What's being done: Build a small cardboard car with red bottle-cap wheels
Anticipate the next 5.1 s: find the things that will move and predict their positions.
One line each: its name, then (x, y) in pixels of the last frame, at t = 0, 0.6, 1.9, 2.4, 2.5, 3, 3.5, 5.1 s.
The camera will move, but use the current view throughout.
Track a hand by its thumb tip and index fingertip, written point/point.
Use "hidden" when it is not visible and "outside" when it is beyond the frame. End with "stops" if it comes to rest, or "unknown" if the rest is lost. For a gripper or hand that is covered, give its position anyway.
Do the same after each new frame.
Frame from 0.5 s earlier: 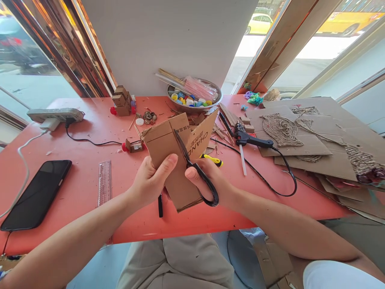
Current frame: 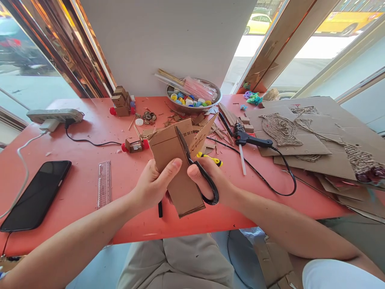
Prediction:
cardboard sheet printed CHANDO: (197, 140) (191, 127) (190, 123) (198, 117) (198, 115) (199, 136) stops
narrow cardboard strip: hidden (182, 177) (165, 154) (165, 150) (164, 150) (163, 140) (163, 141) (129, 145)
black-handled scissors: (195, 165) (204, 151) (197, 139) (234, 121) (235, 119) (199, 146) (197, 146) hidden
left hand: (194, 159)/(184, 170) (198, 166)/(186, 179) (161, 133)/(158, 152) (156, 127)/(154, 149) (157, 127)/(154, 147) (149, 127)/(152, 133) (153, 129)/(154, 134) (166, 138)/(159, 140)
right hand: (184, 162)/(195, 176) (201, 144)/(201, 169) (203, 140)/(194, 132) (228, 121)/(228, 126) (228, 119)/(231, 124) (175, 168)/(193, 156) (177, 179)/(183, 166) unknown

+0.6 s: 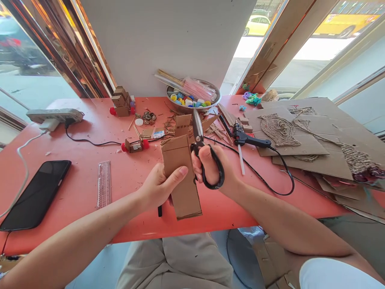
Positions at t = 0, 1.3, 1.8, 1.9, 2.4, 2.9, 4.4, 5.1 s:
cardboard sheet printed CHANDO: (190, 127) (190, 123) (198, 117) (198, 115) (198, 135) stops
narrow cardboard strip: (182, 177) (165, 153) (164, 150) (163, 150) (162, 140) (162, 141) (129, 144) (129, 148)
black-handled scissors: (203, 150) (196, 139) (233, 121) (234, 120) (198, 146) (197, 146) hidden (181, 166)
left hand: (197, 166)/(186, 179) (160, 132)/(158, 152) (156, 127)/(154, 149) (157, 127)/(153, 146) (149, 127)/(151, 133) (153, 129)/(154, 134) (165, 137)/(159, 140) (169, 141)/(161, 144)
right hand: (200, 143)/(200, 169) (202, 140)/(193, 132) (227, 121)/(227, 126) (227, 119)/(230, 125) (175, 167)/(192, 155) (177, 178)/(183, 166) unknown

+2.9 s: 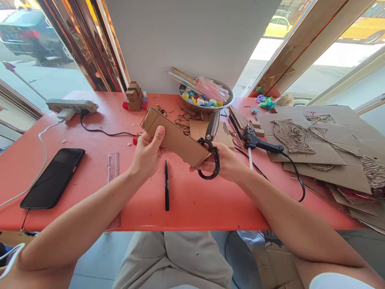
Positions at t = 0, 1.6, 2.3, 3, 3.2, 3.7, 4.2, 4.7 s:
narrow cardboard strip: (176, 137) (144, 137) (145, 140) (154, 143) (155, 143) (159, 145) (174, 145) (193, 150)
black-handled scissors: (210, 144) hidden (192, 163) (198, 163) (198, 161) (201, 160) (217, 137) (224, 135)
left hand: (168, 124)/(166, 130) (181, 133)/(172, 136) (185, 137)/(174, 139) (194, 141)/(182, 156) (194, 143)/(184, 154) (200, 146)/(187, 164) (192, 166)/(188, 164) (185, 171)/(179, 170)

